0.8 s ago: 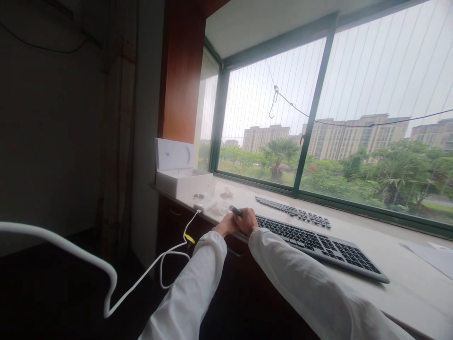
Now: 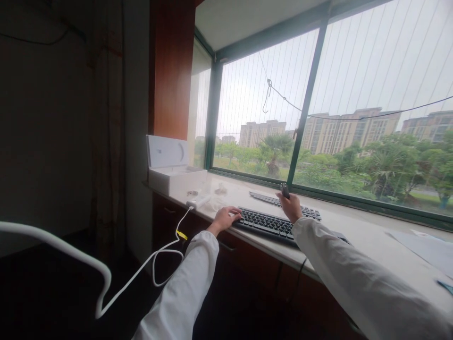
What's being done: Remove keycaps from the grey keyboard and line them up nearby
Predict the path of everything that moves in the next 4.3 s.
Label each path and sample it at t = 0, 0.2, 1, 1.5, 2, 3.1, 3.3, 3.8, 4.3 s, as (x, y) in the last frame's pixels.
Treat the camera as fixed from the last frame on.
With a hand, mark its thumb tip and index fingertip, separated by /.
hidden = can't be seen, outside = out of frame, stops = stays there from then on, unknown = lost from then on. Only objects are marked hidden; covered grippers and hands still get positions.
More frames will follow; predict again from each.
dark grey prying tool: (285, 192) (317, 201) (348, 218) (340, 220) (336, 221) (278, 220) (251, 212) (245, 210) (245, 208)
right hand: (277, 193)/(283, 203) (308, 200)/(317, 211) (339, 216)/(346, 227) (331, 217)/(335, 225) (329, 220)/(332, 226) (281, 221)/(278, 220) (250, 218)/(256, 219) (242, 217)/(249, 220) (242, 216)/(250, 219)

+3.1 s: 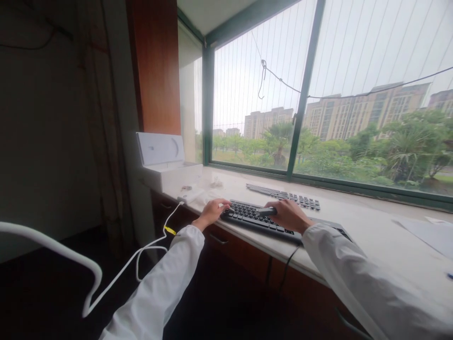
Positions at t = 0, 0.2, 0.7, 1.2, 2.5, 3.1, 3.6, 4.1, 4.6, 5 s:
dark grey prying tool: (267, 212) (240, 205) (235, 203) (235, 201) (241, 200) (262, 186) (246, 183) (245, 183) (245, 183) (242, 195)
dark grey keycap: hidden hidden (216, 210) (224, 213) hidden hidden hidden hidden (244, 186) (244, 186)
left hand: (230, 205)/(231, 204) (229, 204)/(230, 203) (223, 207)/(224, 209) (228, 212)/(230, 211) stops
right hand: (270, 213)/(267, 212) (238, 211)/(245, 212) (231, 210)/(239, 213) (232, 210)/(240, 212) (238, 208)/(247, 209) (260, 193)/(268, 194) (247, 187)/(251, 185) unknown

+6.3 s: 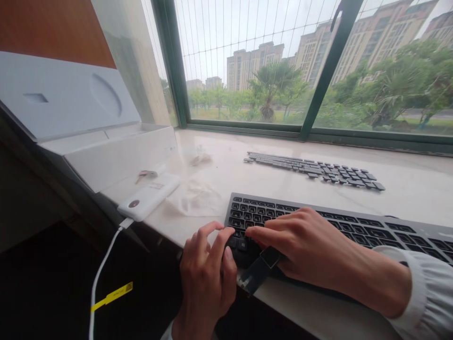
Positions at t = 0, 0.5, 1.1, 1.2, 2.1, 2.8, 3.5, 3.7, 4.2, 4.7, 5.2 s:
dark grey prying tool: (260, 270) (258, 267) (259, 272) (259, 272) (259, 273) (258, 271) (255, 264) (254, 264) (254, 258) stops
right hand: (277, 246)/(263, 247) (277, 245)/(256, 243) (277, 246)/(255, 243) (278, 245)/(255, 243) (274, 243)/(248, 239) (273, 245)/(250, 240) (276, 249)/(247, 243) stops

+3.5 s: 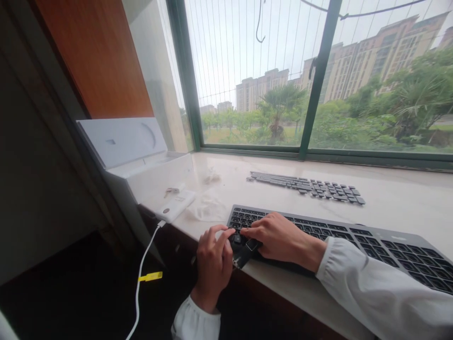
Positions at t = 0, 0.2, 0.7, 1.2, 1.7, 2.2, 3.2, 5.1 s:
dark grey prying tool: (247, 252) (246, 252) (246, 249) (246, 249) (246, 247) (251, 215) outside hidden
left hand: (226, 242)/(235, 232) (226, 242)/(235, 232) (226, 243)/(235, 233) (226, 243)/(235, 234) (226, 244)/(235, 235) (225, 245)/(231, 233) (231, 240)/(237, 233) (334, 271)/(326, 266)
right hand: (261, 242)/(242, 239) (261, 243)/(243, 239) (260, 243)/(244, 241) (261, 244)/(246, 241) (260, 243)/(245, 240) (263, 219)/(246, 212) (431, 198)/(436, 228) unknown

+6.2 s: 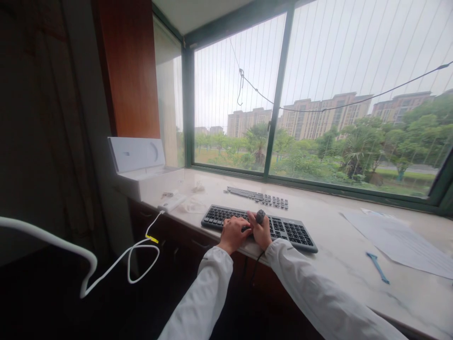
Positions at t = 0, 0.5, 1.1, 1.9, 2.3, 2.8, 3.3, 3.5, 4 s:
dark grey prying tool: (260, 218) (267, 216) (299, 216) (295, 216) stops
dark grey keycap: (246, 229) (237, 223) (242, 210) (247, 195) (253, 197) (254, 198) (257, 200) (258, 200) hidden
left hand: (252, 230)/(252, 229) (246, 221)/(245, 218) (242, 216)/(247, 214) (247, 198)/(247, 197) (252, 200)/(252, 199) (253, 200)/(254, 199) (257, 200)/(257, 198) stops
right hand: (247, 213)/(254, 227) (258, 212)/(262, 221) (298, 216)/(293, 213) (294, 215)/(293, 218) stops

